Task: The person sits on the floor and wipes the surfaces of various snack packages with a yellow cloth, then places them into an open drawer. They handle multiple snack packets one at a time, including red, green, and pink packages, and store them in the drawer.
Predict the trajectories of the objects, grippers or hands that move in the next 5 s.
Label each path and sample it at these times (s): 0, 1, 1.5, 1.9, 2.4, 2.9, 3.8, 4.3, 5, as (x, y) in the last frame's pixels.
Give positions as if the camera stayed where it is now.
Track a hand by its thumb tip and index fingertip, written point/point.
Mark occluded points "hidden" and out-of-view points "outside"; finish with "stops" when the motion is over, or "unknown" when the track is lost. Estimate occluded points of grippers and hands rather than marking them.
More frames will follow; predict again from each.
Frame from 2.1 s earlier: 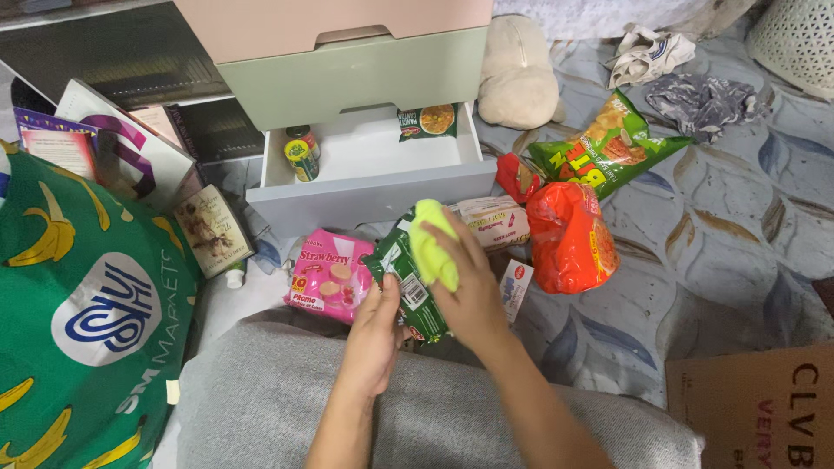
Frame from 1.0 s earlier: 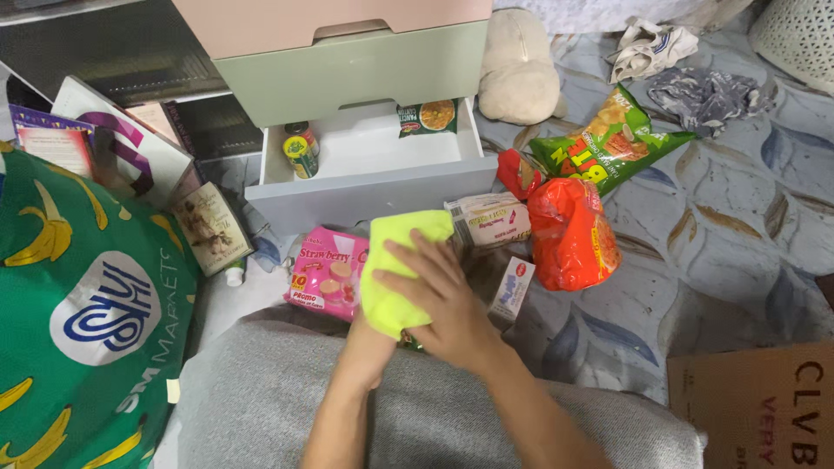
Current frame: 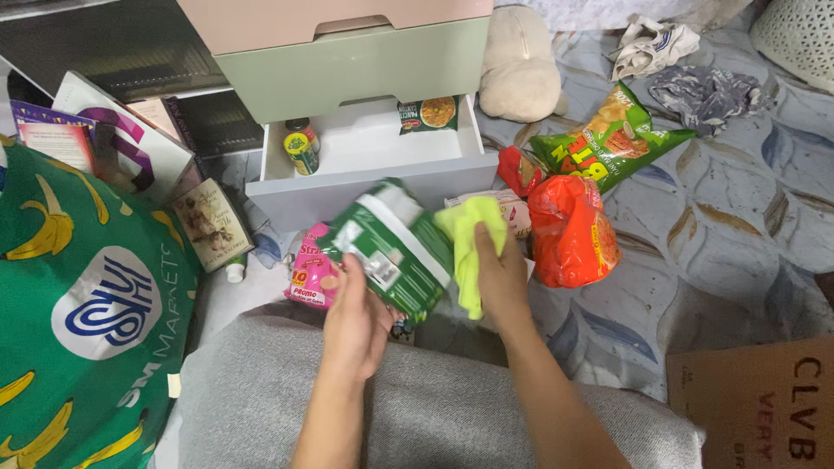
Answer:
green Pancit Canton noodle packet: (388, 250) (374, 250) (393, 252) (363, 252) (365, 253) (365, 254) (381, 260) (398, 251) (402, 248)
yellow cloth: (473, 245) (425, 248) (486, 236) (392, 282) (428, 248) (434, 258) (442, 243) (440, 255) (466, 259)
left hand: (348, 258)/(375, 236) (361, 257)/(381, 241) (355, 259)/(399, 244) (373, 277)/(394, 260) (380, 276)/(377, 253) (375, 270)/(380, 252) (366, 267)/(390, 248) (373, 266)/(379, 238) (378, 271)/(355, 244)
right hand: (476, 230)/(478, 222) (436, 288)/(416, 234) (493, 235)/(510, 208) (391, 333)/(372, 305) (452, 283)/(425, 238) (426, 298)/(434, 252) (455, 264)/(451, 220) (448, 252)/(450, 225) (445, 257)/(447, 231)

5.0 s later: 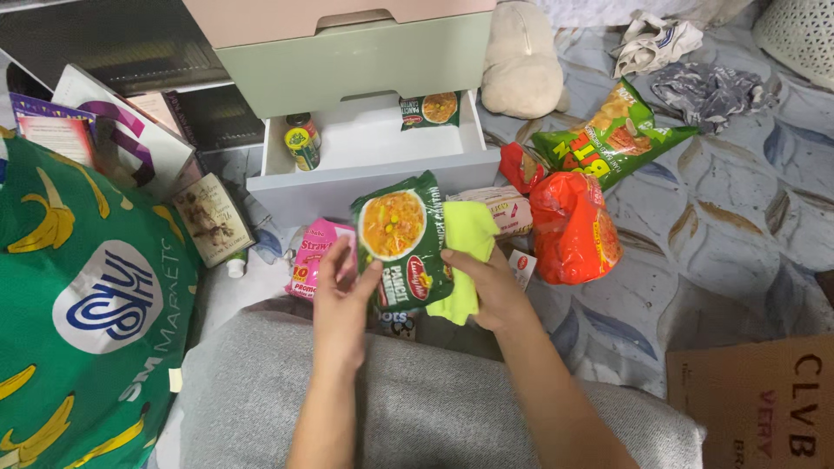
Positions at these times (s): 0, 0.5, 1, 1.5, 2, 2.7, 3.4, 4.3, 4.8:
green Pancit Canton noodle packet: (401, 244) (376, 252) (370, 243) (385, 248) (384, 244) (410, 259) (417, 285) (382, 256) (360, 252)
yellow cloth: (465, 254) (456, 235) (391, 268) (439, 243) (396, 270) (459, 235) (427, 243) (461, 230) (384, 276)
left hand: (377, 267)/(353, 239) (374, 268)/(359, 248) (376, 278)/(365, 249) (386, 273)/(367, 240) (394, 284)/(384, 248) (412, 286)/(394, 241) (427, 306)/(408, 250) (376, 269)/(367, 248) (354, 268)/(377, 251)
right hand: (445, 252)/(446, 226) (446, 250)/(468, 203) (415, 302)/(376, 269) (457, 264)/(443, 212) (411, 318)/(370, 286) (463, 253)/(463, 204) (436, 292)/(402, 241) (459, 255)/(470, 211) (402, 318)/(355, 298)

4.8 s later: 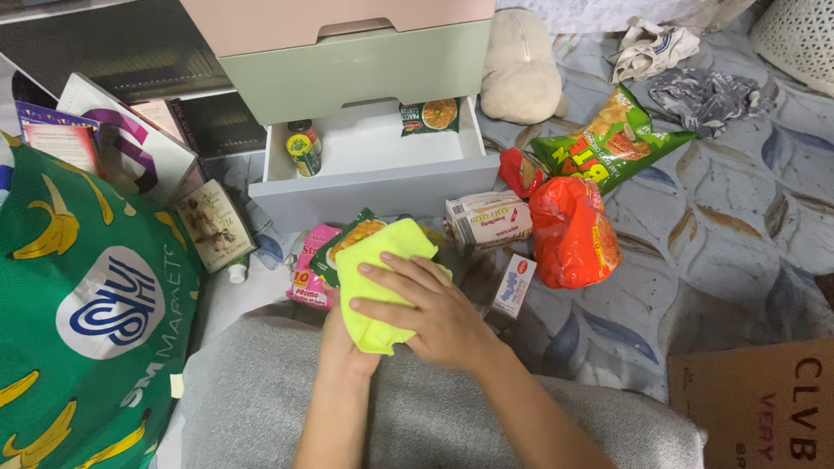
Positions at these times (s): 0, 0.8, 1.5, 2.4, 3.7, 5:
green Pancit Canton noodle packet: (358, 258) (331, 260) (370, 249) (414, 271) (412, 262) (386, 280)
yellow cloth: (382, 281) (415, 248) (403, 261) (479, 251) (449, 236) (420, 256)
left hand: (353, 274)/(375, 257) (320, 267)/(334, 254) (385, 276)/(364, 240) (393, 286)/(391, 247) (413, 298)/(400, 257) (383, 292)/(382, 259)
right hand: (400, 324)/(354, 304) (442, 288)/(392, 258) (417, 302)/(392, 247) (480, 232)/(457, 229) (457, 270)/(454, 208) (429, 295)/(399, 254)

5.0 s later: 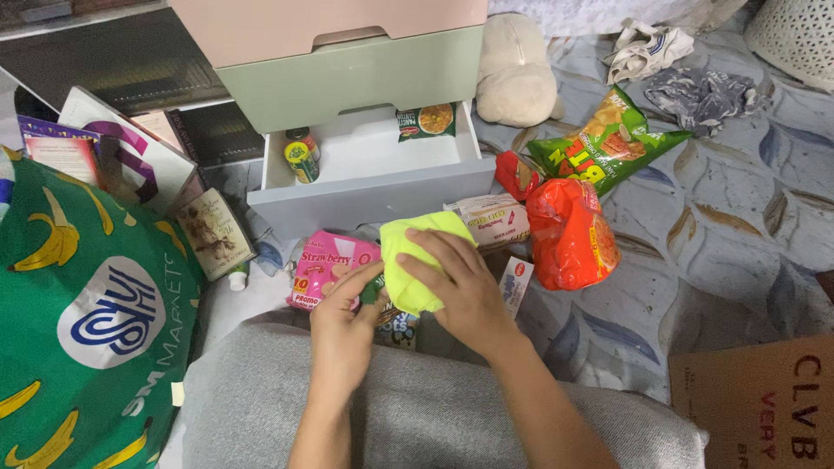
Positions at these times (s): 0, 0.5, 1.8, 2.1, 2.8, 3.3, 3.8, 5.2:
green Pancit Canton noodle packet: (388, 283) (396, 266) (407, 258) (415, 259) (407, 222) (408, 152) (424, 152) (428, 133)
yellow cloth: (422, 258) (459, 240) (447, 244) (463, 240) (495, 228) (498, 220) (490, 239) (514, 239)
left hand: (385, 295)/(384, 261) (374, 277)/(371, 252) (392, 275)/(387, 251) (394, 275)/(389, 252) (372, 231)/(380, 222) (378, 145)/(381, 153) (406, 147)/(404, 147) (418, 144)/(413, 133)
right hand: (431, 297)/(401, 256) (475, 265)/(464, 215) (453, 270)/(449, 212) (455, 242)/(469, 205) (513, 215)/(500, 208) (524, 211)/(504, 203) (484, 270)/(515, 230) (541, 233)/(520, 225)

